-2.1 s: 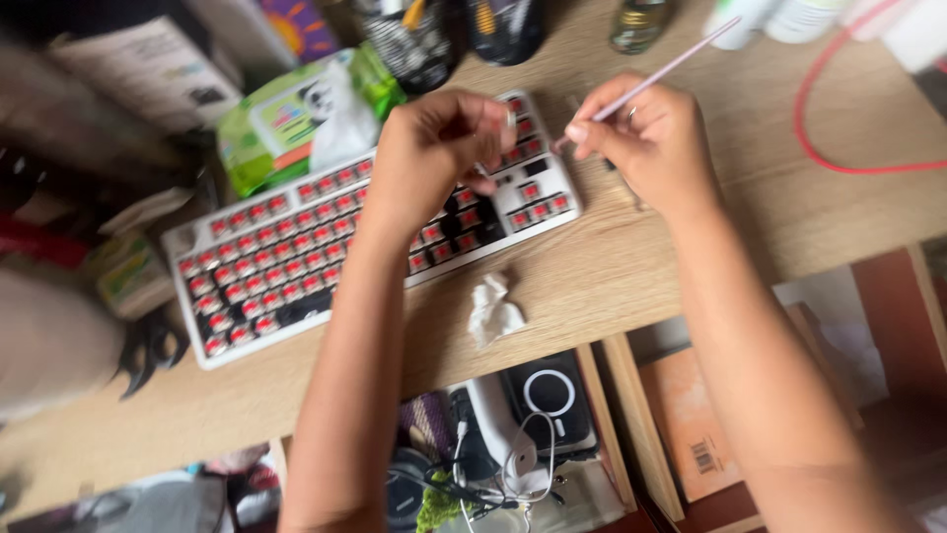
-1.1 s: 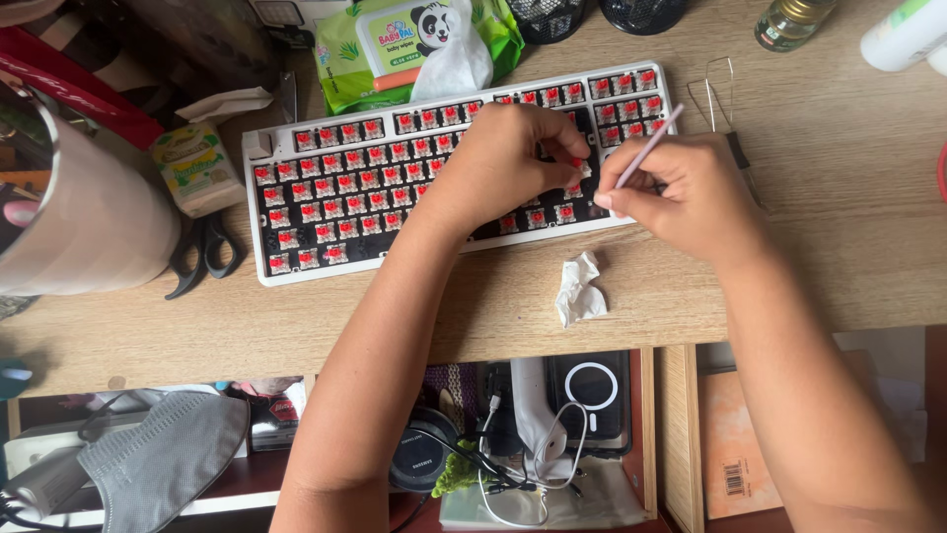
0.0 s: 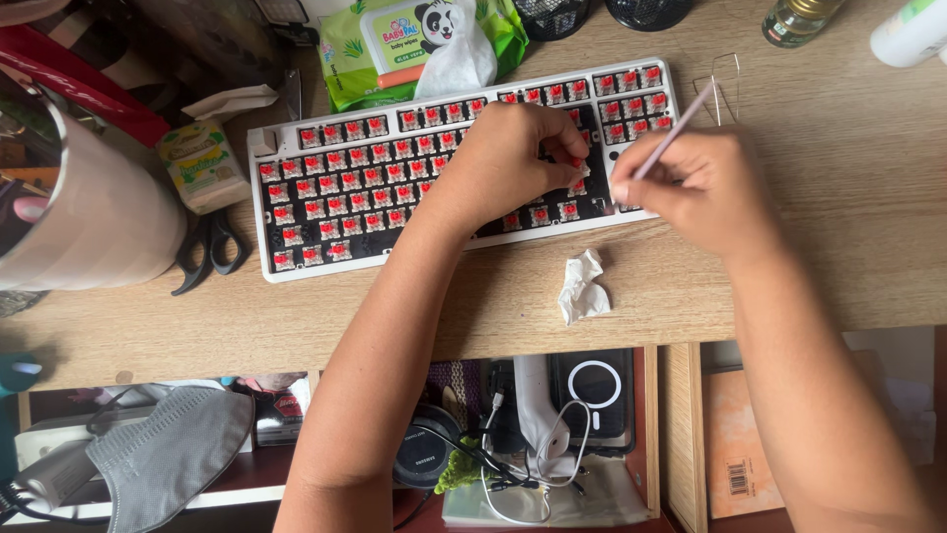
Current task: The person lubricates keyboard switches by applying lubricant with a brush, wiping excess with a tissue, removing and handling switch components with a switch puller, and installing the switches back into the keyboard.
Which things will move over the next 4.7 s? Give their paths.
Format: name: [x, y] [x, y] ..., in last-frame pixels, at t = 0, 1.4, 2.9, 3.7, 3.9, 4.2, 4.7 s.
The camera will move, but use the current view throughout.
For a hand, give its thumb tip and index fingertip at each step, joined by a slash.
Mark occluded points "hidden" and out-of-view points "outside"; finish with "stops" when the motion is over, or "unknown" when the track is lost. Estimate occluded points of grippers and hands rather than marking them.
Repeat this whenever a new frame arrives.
thin pink-handled brush: [663, 145] [642, 163] [685, 124] [721, 130] [684, 137] [719, 120] [664, 143]
left hand: [574, 177]/[581, 153] [574, 180]/[576, 155] [577, 172]/[582, 147] [572, 161]/[571, 137] [572, 161]/[573, 135] [569, 162]/[573, 138] [575, 165]/[579, 144]
right hand: [617, 187]/[613, 178] [590, 196]/[586, 187] [620, 151]/[618, 156] [649, 149]/[659, 154] [635, 146]/[639, 147] [677, 114]/[672, 139] [622, 154]/[618, 158]

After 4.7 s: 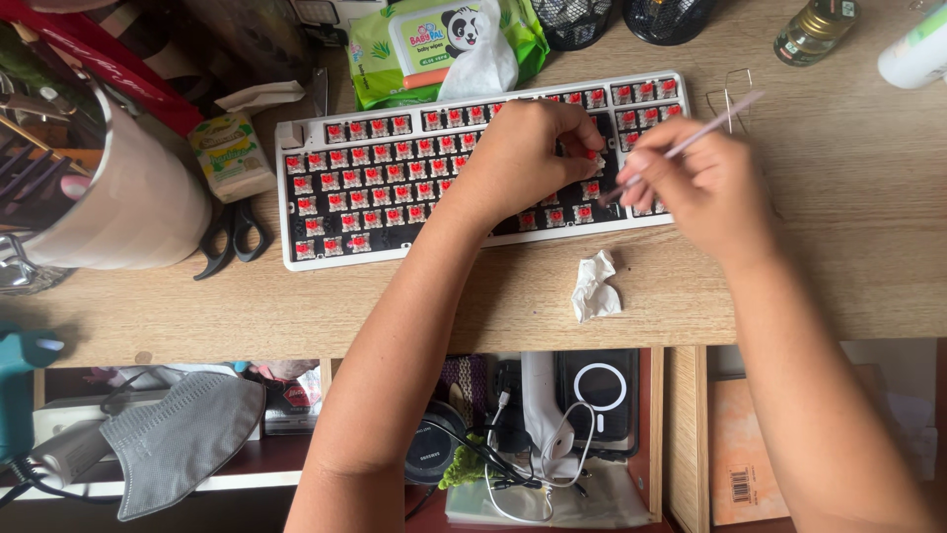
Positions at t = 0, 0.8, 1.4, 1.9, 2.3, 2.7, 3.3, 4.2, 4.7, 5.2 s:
thin pink-handled brush: [679, 148] [667, 167] [672, 159] [653, 153] [655, 158] [671, 151] [715, 130] [706, 128] [687, 132] [692, 132]
red-stemmed keyboard switch: [596, 160] [595, 165] [596, 171] [601, 172] [596, 172] [597, 173] [611, 177] hidden hidden hidden
left hand: [591, 167]/[596, 147] [588, 173]/[595, 153] [589, 179]/[601, 156] [587, 180]/[601, 158] [588, 182]/[598, 157] [591, 184]/[598, 160] [606, 185]/[620, 165] [609, 210]/[606, 207] [597, 207]/[603, 195] [600, 202]/[597, 201]
right hand: [638, 158]/[634, 162] [627, 179]/[624, 189] [632, 162]/[628, 180] [619, 163]/[622, 172] [619, 159]/[619, 176] [634, 142]/[634, 170] [692, 120]/[681, 163] [674, 123]/[663, 151] [658, 130]/[647, 149] [660, 128]/[651, 152]

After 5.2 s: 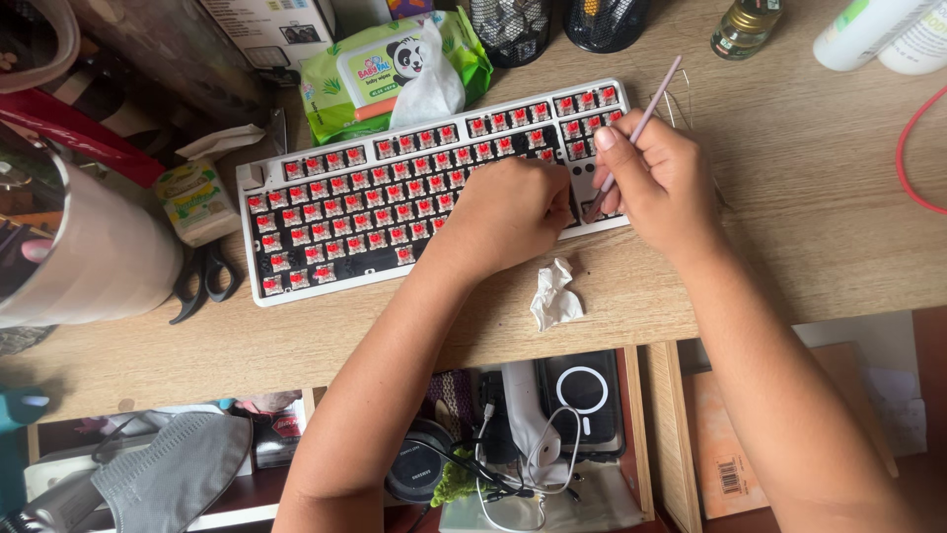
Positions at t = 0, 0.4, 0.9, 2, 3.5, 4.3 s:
thin pink-handled brush: [633, 138] [633, 136] [630, 138] [632, 137] [628, 137] [609, 166]
left hand: [556, 211]/[554, 210] [562, 209]/[557, 209] [565, 218]/[558, 213] [565, 202]/[553, 207] [557, 219]/[564, 211] [491, 186]/[483, 164]
right hand: [602, 136]/[598, 159] [600, 137]/[596, 157] [599, 137]/[595, 157] [602, 135]/[598, 157] [597, 136]/[593, 155] [573, 193]/[565, 188]

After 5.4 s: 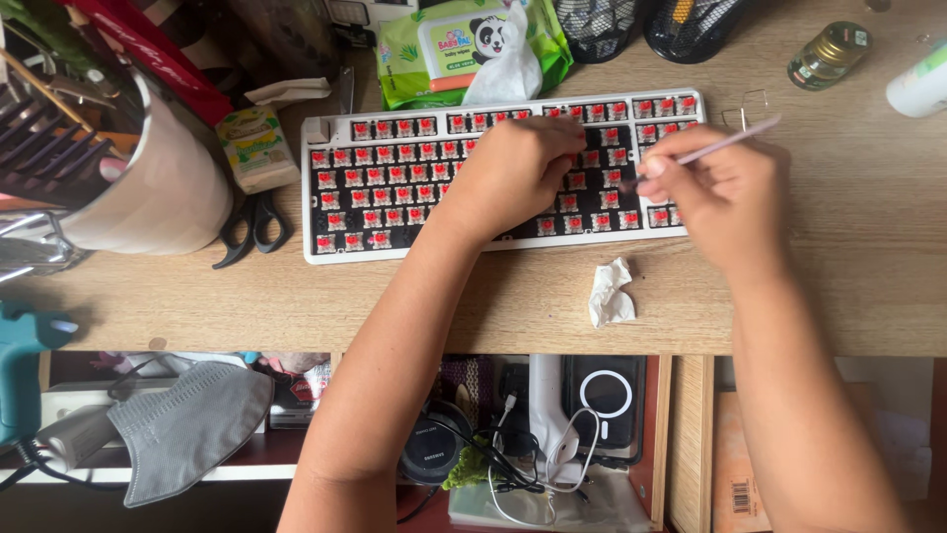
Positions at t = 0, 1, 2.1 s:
thin pink-handled brush: [698, 154] [667, 181] [682, 276]
left hand: [564, 162]/[584, 146] [562, 194]/[597, 160] [659, 207]/[675, 181]
right hand: [652, 157]/[646, 155] [619, 201]/[611, 202] [692, 239]/[706, 228]

